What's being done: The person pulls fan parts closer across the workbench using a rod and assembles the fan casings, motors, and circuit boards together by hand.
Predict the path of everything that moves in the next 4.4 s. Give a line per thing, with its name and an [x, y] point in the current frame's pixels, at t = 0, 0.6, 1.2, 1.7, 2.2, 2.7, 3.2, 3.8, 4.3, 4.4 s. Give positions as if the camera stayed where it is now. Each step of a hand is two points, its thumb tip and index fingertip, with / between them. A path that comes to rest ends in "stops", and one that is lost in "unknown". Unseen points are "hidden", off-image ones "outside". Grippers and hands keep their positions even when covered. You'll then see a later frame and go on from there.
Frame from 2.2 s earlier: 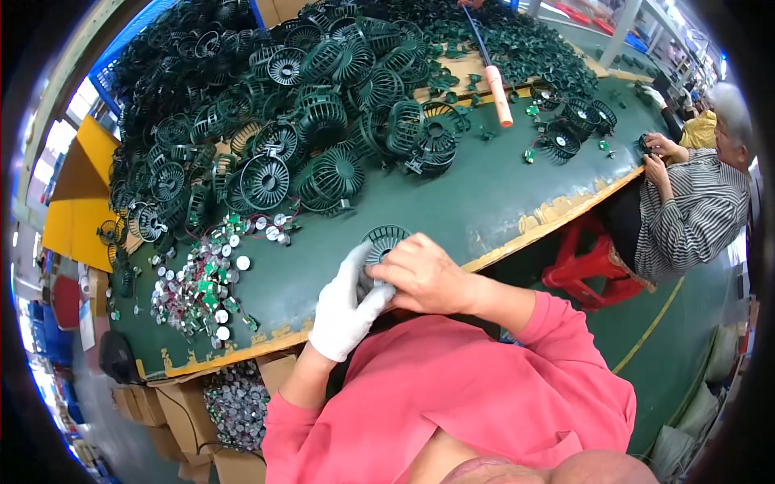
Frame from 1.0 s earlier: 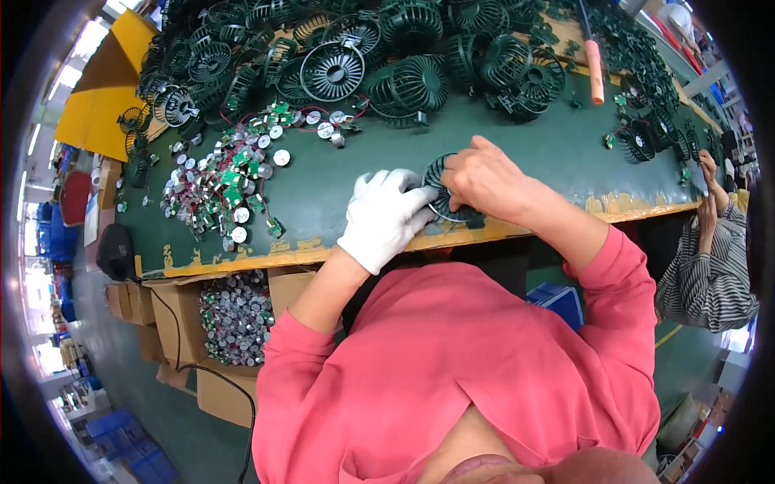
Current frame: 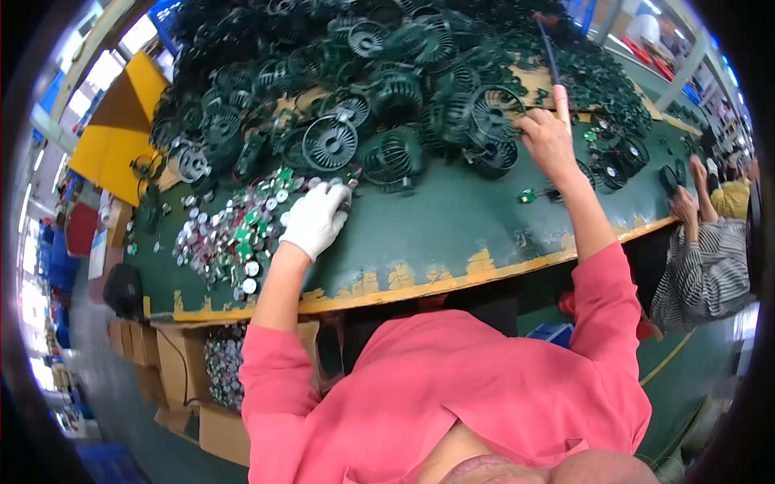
small motor with wired circuit board: [553, 191] [571, 179] [571, 179] [571, 179] [571, 179] [571, 179] [571, 179] [571, 179] hidden hidden
dark green fan casing: [498, 114] [446, 232] [438, 239] [456, 245] [464, 242] [456, 240] [450, 241] [461, 241] [570, 174] [576, 173]
small motor with wired circuit board: hidden [298, 173] [263, 167] [295, 226] [426, 267] [456, 245] [451, 245] [458, 244] [569, 178] [577, 173]
left hand: [340, 214]/[345, 195] [301, 180]/[299, 168] [278, 172]/[276, 154] [306, 225]/[293, 208] [430, 269]/[419, 233] [440, 278]/[433, 245] [429, 272]/[432, 253] [385, 248]/[387, 231] [380, 260]/[385, 236] [379, 256]/[383, 234]
right hand: [521, 136]/[515, 126] [446, 272]/[453, 262] [436, 278]/[432, 246] [459, 279]/[450, 246] [427, 288]/[422, 263] [459, 252]/[458, 242] [456, 254]/[457, 241] [453, 279]/[450, 248] [561, 208]/[562, 189] [572, 200]/[572, 184]

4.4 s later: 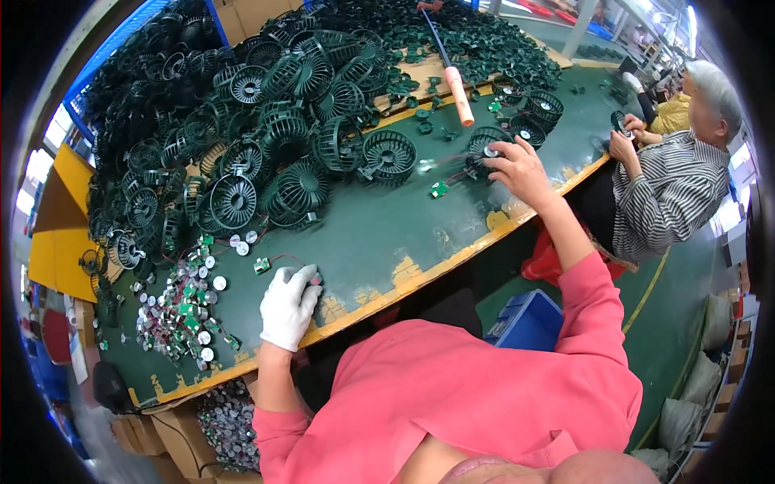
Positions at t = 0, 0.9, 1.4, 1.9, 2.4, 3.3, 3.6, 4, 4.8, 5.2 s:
dark green fan casing: [387, 156] [356, 218] [350, 277] stops
small motor with wired circuit board: [315, 280] [279, 324] [325, 308] [354, 285] [352, 282] [355, 281] [355, 281] [355, 281] [355, 281] hidden
dark green fan casing: hidden [385, 163] [385, 163] [385, 163] [385, 163] [385, 163] [389, 159] [395, 173] [356, 244] [349, 278]
small motor with wired circuit board: hidden hidden hidden hidden hidden hidden hidden [249, 240] [224, 250] [278, 301]
dark green fan casing: [303, 189] [303, 189] [303, 189] [303, 189] [303, 189] [303, 189] [303, 189] [292, 206] [272, 271] [272, 271]
left hand: [314, 291]/[312, 270] [265, 305]/[266, 290] [344, 309]/[328, 280] [354, 314]/[341, 290] [346, 311]/[341, 292] [272, 270]/[261, 254] [265, 242]/[256, 235] [232, 222]/[237, 222] [207, 274]/[222, 264] [220, 345]/[277, 325]
right hand: [493, 178]/[488, 162] [367, 253]/[374, 243] [359, 325]/[334, 300] [369, 287]/[355, 274] [368, 291]/[359, 277] [367, 260]/[352, 232] [389, 196]/[389, 166] [378, 206]/[381, 189] [375, 285]/[363, 270] [365, 321]/[347, 294]

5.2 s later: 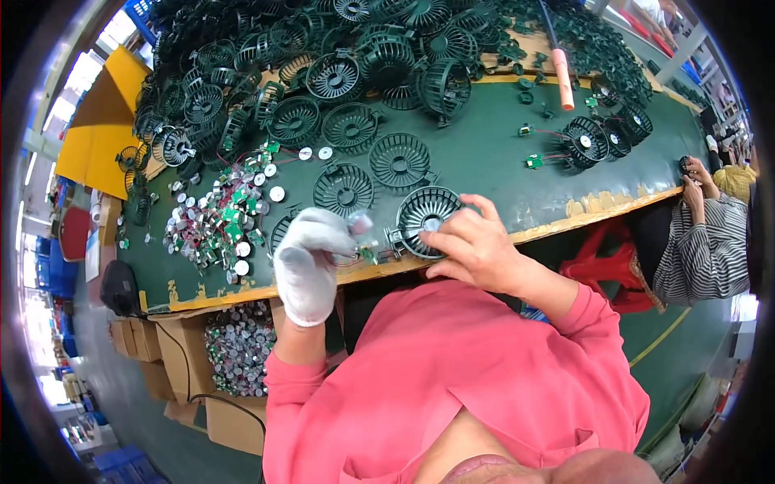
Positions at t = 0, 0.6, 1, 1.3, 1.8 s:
small motor with wired circuit board: [360, 224] [454, 240] [441, 220] [434, 226] [433, 227]
left hand: [278, 260]/[345, 251] [395, 257]/[416, 249] [420, 263]/[407, 223] [406, 256]/[408, 233] [383, 242]/[383, 218]
right hand: [431, 270]/[424, 236] [441, 227]/[428, 227] [438, 236]/[432, 215] [436, 238]/[434, 219] [436, 235]/[425, 210]

